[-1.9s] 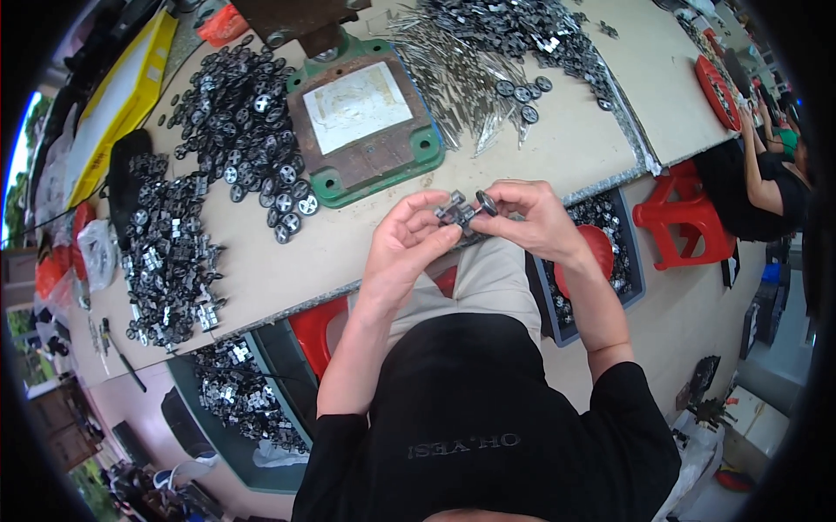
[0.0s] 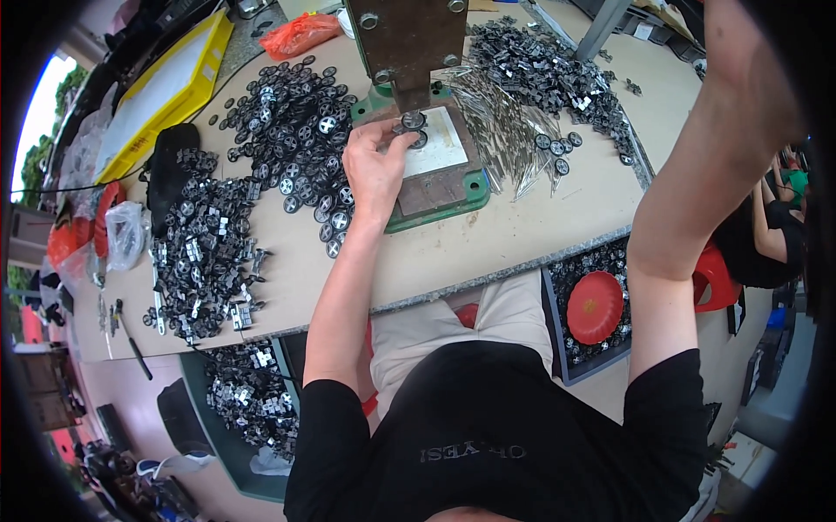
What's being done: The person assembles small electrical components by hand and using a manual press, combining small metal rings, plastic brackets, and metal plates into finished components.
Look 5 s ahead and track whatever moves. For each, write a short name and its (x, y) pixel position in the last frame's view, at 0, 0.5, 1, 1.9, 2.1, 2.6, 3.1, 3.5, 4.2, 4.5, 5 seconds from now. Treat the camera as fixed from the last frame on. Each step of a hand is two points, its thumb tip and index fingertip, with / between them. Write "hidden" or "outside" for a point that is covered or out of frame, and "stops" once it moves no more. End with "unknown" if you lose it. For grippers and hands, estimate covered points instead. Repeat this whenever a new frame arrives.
grey and silver bracket with axle and wheel: (406, 130) (385, 120) (411, 144) hidden hidden hidden hidden hidden hidden hidden hidden
small black wheel: (413, 120) (386, 109) (388, 134) hidden hidden hidden hidden hidden hidden hidden hidden
black wheel with silver spokes: hidden hidden hidden hidden hidden (356, 224) (476, 237) (477, 236) (485, 234) stops
thin metal axle pin: hidden hidden hidden hidden hidden hidden hidden (546, 173) (499, 216) (497, 215) (493, 220)
left hand: (411, 137)/(400, 127) (389, 124)/(377, 116) (407, 151)/(405, 135) (288, 242)/(268, 227) (315, 237)/(294, 224) (347, 229)/(348, 214) (461, 235)/(465, 216) (459, 230)/(468, 213) (473, 235)/(478, 213) stops

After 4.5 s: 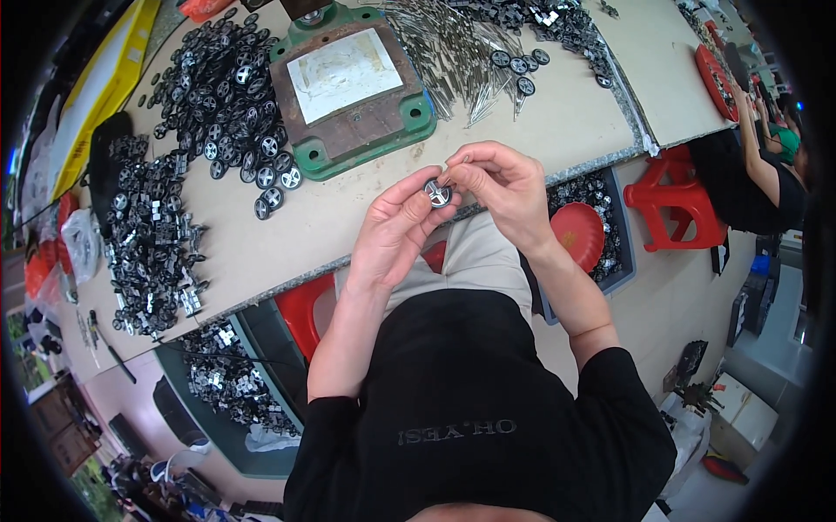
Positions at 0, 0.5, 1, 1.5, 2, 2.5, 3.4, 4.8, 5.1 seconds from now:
black wheel with silver spokes: (438, 192) (437, 191) (433, 188) (435, 190) (422, 183) (423, 187) hidden (427, 197) (429, 195)
grey and silver bracket: hidden hidden hidden (521, 31) (479, 126) (467, 139) (471, 138) (470, 157) (469, 157)
left hand: (420, 194)/(434, 166) (422, 192)/(437, 168) (417, 190)/(431, 165) (418, 189)/(433, 166) (413, 188)/(417, 163) (413, 187)/(417, 167) unknown
right hand: (458, 172)/(450, 163) (462, 173)/(454, 165) (535, 30)/(531, 18) (520, 30)/(520, 25) (508, 118)/(489, 113) (496, 148)/(484, 132) (497, 151)/(484, 122) (482, 166)/(481, 139) (479, 171)/(482, 142)

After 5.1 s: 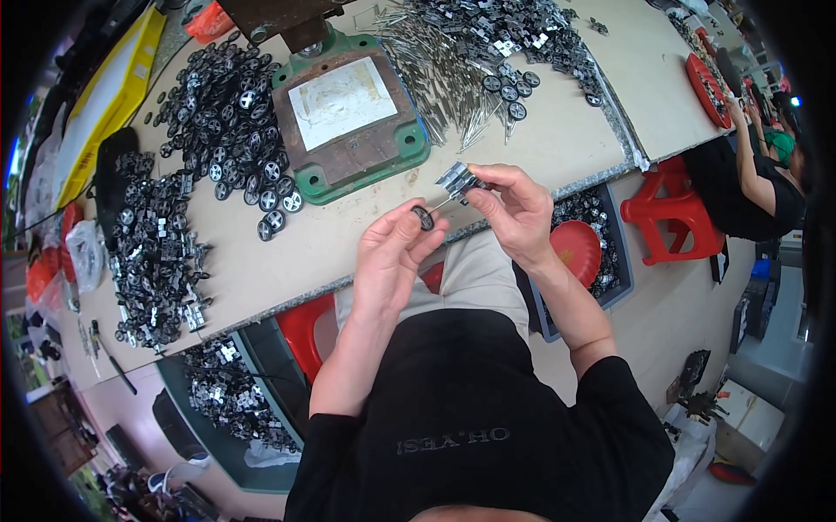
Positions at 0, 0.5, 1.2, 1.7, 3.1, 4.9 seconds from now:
black wheel with silver spokes: (422, 218) (432, 222) (417, 213) (422, 212) (427, 223) (313, 100)
grey and silver bracket: (458, 181) (446, 196) (432, 201) (437, 200) (447, 212) (302, 93)
small black wheel: (517, 111) (517, 111) (517, 111) (514, 112) (470, 201) (305, 78)
left hand: (411, 218)/(419, 202) (420, 221)/(425, 205) (410, 217)/(414, 190) (417, 214)/(422, 191) (426, 226)/(427, 202) (378, 72)/(366, 63)
right hand: (469, 195)/(471, 166) (462, 209)/(459, 180) (507, 139)/(503, 125) (517, 112)/(525, 103) (472, 217)/(461, 187) unknown

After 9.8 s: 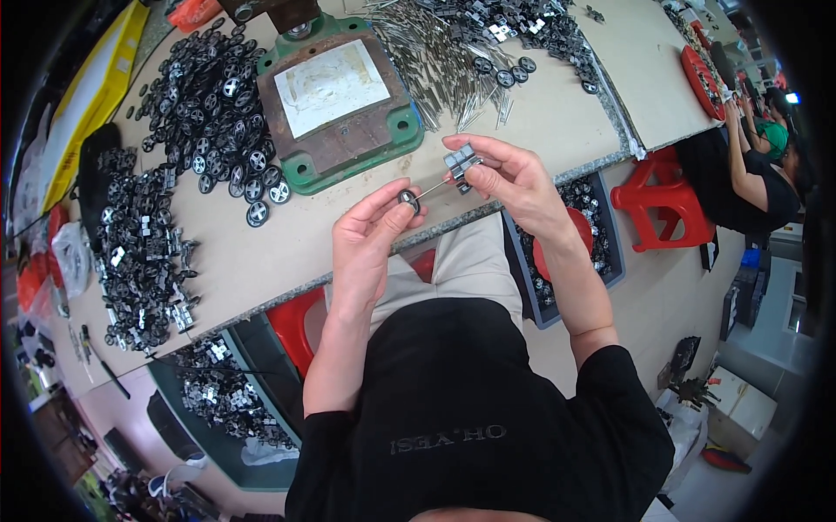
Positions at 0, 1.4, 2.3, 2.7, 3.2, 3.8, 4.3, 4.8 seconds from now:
grey and silver bracket: (462, 166) (456, 181) (455, 174) (456, 175) (453, 180) (449, 172) (427, 182) (421, 187)
left hand: (407, 207)/(406, 180) (414, 210)/(407, 184) (410, 207)/(413, 186) (410, 205)/(417, 186) (412, 204)/(416, 185) (411, 203)/(407, 180) (408, 197)/(410, 179) (392, 196)/(403, 175)
right hand: (469, 168)/(449, 144) (456, 196)/(443, 156) (457, 189)/(451, 153) (454, 191)/(451, 160) (458, 188)/(454, 168) (453, 180)/(449, 169) (434, 196)/(430, 182) (514, 96)/(512, 84)

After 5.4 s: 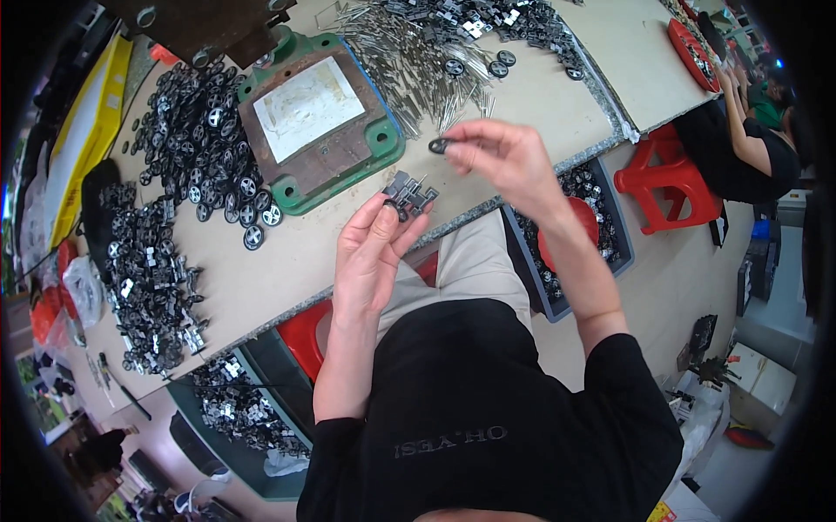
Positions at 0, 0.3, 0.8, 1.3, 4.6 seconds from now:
small black wheel: (441, 145) (432, 170) (433, 173) (442, 189) hidden
left hand: (386, 209)/(401, 189) (394, 213)/(398, 189) (404, 219)/(395, 189) (403, 221)/(404, 196) (262, 237)/(244, 221)
right hand: (456, 148)/(449, 137) (444, 178)/(437, 162) (442, 188)/(441, 169) (444, 209)/(431, 182) (458, 67)/(454, 56)

